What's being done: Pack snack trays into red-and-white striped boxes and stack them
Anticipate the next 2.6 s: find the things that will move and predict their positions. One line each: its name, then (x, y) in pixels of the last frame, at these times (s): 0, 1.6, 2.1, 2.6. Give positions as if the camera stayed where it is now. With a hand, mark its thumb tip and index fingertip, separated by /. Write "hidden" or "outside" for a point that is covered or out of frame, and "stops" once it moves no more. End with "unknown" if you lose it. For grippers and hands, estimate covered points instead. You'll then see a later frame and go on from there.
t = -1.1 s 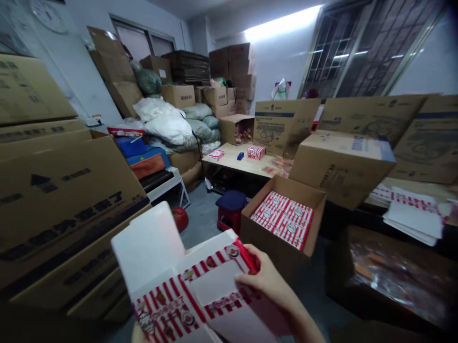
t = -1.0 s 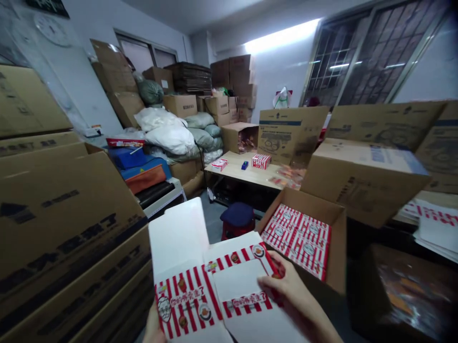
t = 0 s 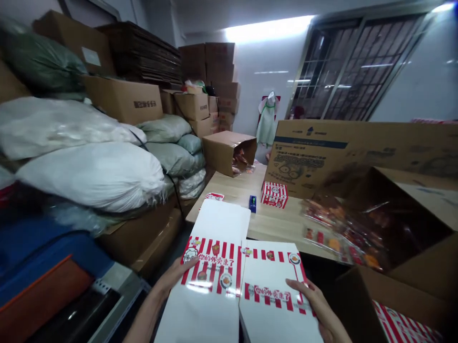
thick stack of white striped box blanks: (238, 274) (227, 187) (228, 190) (230, 187)
right hand: (286, 278)/(286, 275) (240, 176)/(238, 178) (242, 180)/(242, 181) (217, 194)/(220, 198)

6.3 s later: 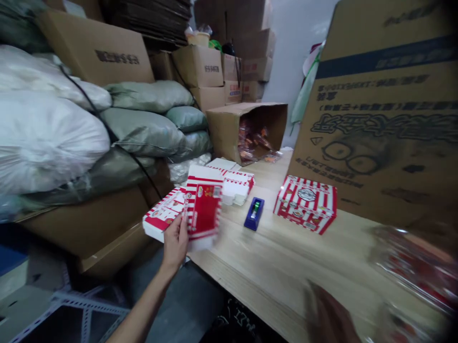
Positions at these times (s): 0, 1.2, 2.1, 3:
single red-and-white striped carton: (203, 207) (307, 314) (298, 311) (289, 324)
left hand: (189, 218)/(195, 218) (286, 292)/(283, 270) (285, 285)/(286, 270) (275, 265)/(273, 254)

